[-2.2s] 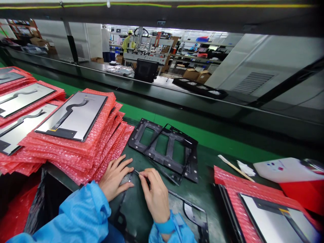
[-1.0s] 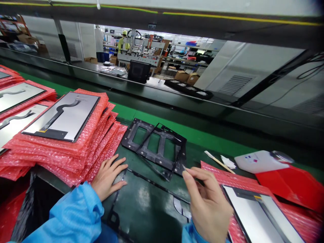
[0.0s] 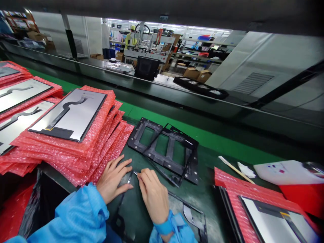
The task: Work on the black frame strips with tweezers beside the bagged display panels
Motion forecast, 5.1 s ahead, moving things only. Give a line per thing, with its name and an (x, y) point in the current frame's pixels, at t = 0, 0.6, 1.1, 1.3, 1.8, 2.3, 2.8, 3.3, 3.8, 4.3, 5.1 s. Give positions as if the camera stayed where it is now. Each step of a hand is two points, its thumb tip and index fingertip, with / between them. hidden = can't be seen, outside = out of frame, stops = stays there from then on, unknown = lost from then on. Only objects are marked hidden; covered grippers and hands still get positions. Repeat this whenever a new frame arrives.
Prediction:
metal tweezers: (138, 174) (138, 174) (138, 174) (136, 177) (135, 179) (134, 179) (134, 181) (134, 180) (133, 184) (133, 183) (134, 181)
left hand: (131, 184)/(133, 169) (132, 184)/(133, 169) (131, 183)/(133, 169) (131, 183)/(134, 169) (131, 184)/(133, 169) (133, 194)/(136, 169) (133, 196)/(135, 169) (132, 196)/(135, 170) (132, 198)/(134, 171) stops
right hand: (142, 176)/(138, 180) (142, 176)/(138, 179) (142, 176)/(138, 179) (140, 177)/(137, 182) (139, 180)/(136, 185) (139, 180)/(135, 184) (137, 182)/(135, 186) (138, 181)/(135, 185) (137, 185)/(134, 190) (137, 184)/(134, 189) (138, 182)/(135, 187)

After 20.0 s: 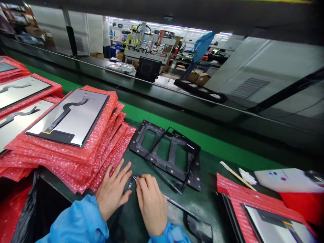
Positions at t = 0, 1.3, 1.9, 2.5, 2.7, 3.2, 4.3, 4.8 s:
metal tweezers: (137, 179) (137, 179) (138, 179) (137, 179) (138, 178) (137, 179) (145, 177) (140, 181)
right hand: (140, 182)/(138, 184) (140, 182)/(137, 184) (142, 180)/(138, 184) (140, 182)/(137, 185) (141, 181)/(138, 184) (140, 181)/(137, 183) (146, 179)/(144, 182) (141, 181)/(138, 184)

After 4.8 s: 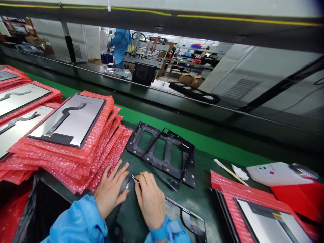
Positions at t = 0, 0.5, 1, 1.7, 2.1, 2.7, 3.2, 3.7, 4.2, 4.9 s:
metal tweezers: (137, 180) (135, 178) (137, 178) (135, 179) (134, 177) (136, 177) (141, 178) (150, 180) (182, 195) (160, 193)
right hand: (138, 179)/(135, 183) (138, 179)/(135, 183) (139, 178)/(137, 182) (137, 178)/(135, 181) (137, 179)/(135, 183) (138, 178)/(136, 183) (142, 178)/(140, 182) (148, 178)/(147, 180) (175, 190)/(175, 192) (157, 191)/(156, 189)

